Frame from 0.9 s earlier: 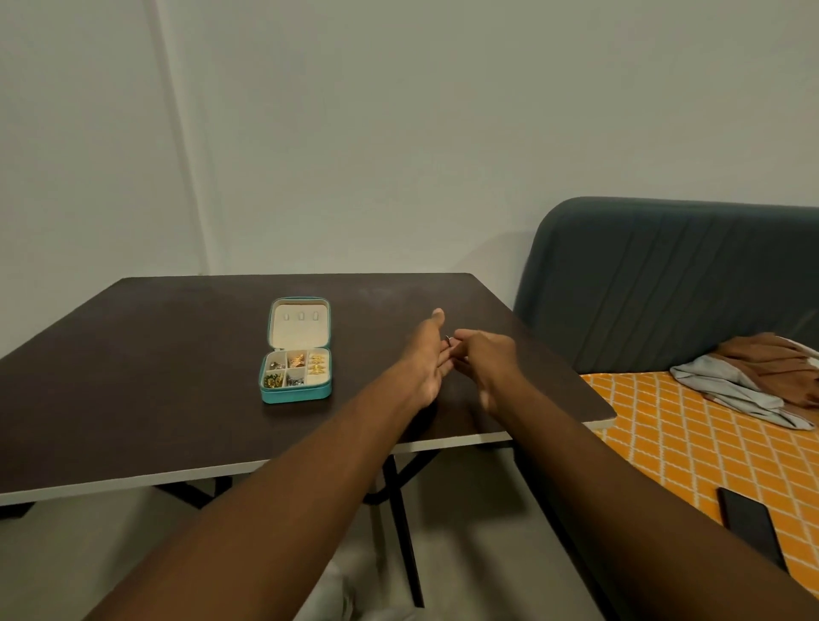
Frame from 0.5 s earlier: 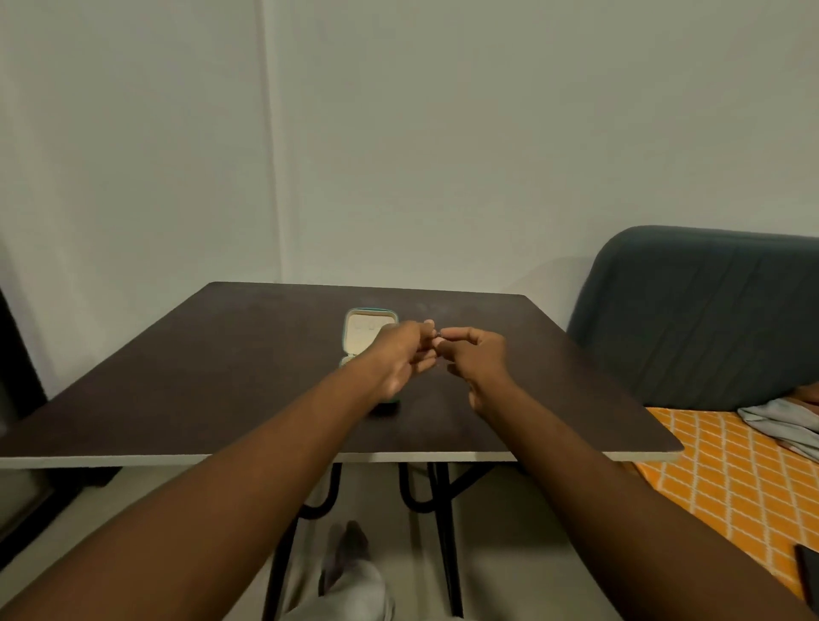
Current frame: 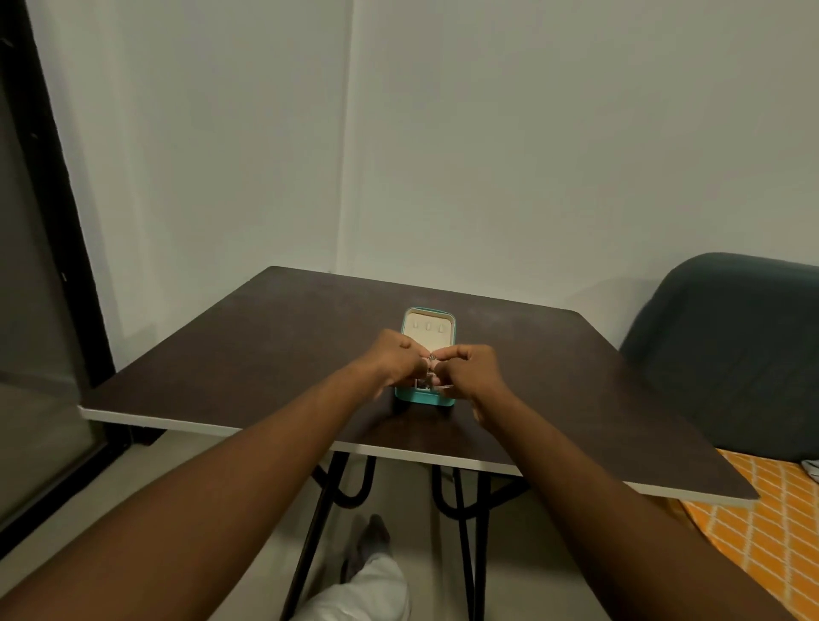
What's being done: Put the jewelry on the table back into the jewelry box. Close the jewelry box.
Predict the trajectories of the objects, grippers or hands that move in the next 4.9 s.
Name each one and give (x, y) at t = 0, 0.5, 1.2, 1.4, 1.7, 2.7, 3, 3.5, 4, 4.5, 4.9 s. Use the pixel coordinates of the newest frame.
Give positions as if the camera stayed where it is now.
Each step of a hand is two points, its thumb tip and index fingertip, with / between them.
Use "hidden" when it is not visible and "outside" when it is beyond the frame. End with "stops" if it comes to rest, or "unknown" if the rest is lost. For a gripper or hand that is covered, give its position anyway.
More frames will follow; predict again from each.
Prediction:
left hand: (426, 369)/(430, 362) (412, 358)/(411, 359) (404, 336)/(406, 334) (395, 320)/(407, 330) (385, 314)/(402, 337) (401, 349)/(417, 350) (399, 348)/(415, 346) (383, 352)/(391, 356) (389, 373)/(397, 376) (392, 380)/(401, 358) (395, 395)/(412, 360)
right hand: (440, 370)/(434, 363) (440, 370)/(438, 367) (458, 351)/(463, 337) (463, 351)/(469, 335) (476, 347)/(474, 336) (410, 387)/(433, 345) (410, 388)/(434, 346) (406, 386)/(435, 346) (412, 382)/(440, 344) (427, 371)/(454, 364) (413, 393)/(423, 396)

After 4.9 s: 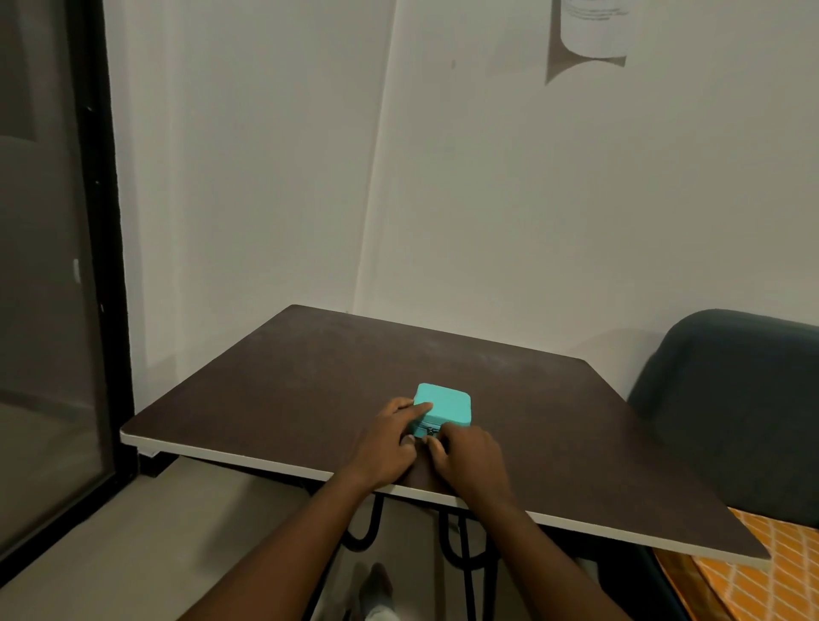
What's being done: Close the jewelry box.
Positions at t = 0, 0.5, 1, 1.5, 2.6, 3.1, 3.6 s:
teal zippered jewelry box: (442, 411) (443, 413) (441, 416) (441, 415) (448, 414) (440, 361) (442, 339)
left hand: (410, 438)/(427, 404) (411, 440)/(428, 407) (417, 434)/(427, 402) (436, 431)/(426, 401) (439, 417)/(423, 397) (432, 367)/(428, 358) (435, 338)/(434, 339)
right hand: (428, 436)/(437, 439) (431, 435)/(440, 436) (464, 440)/(471, 454) (472, 413)/(477, 425) (483, 414)/(477, 401) (457, 368)/(451, 362) (458, 336)/(453, 339)

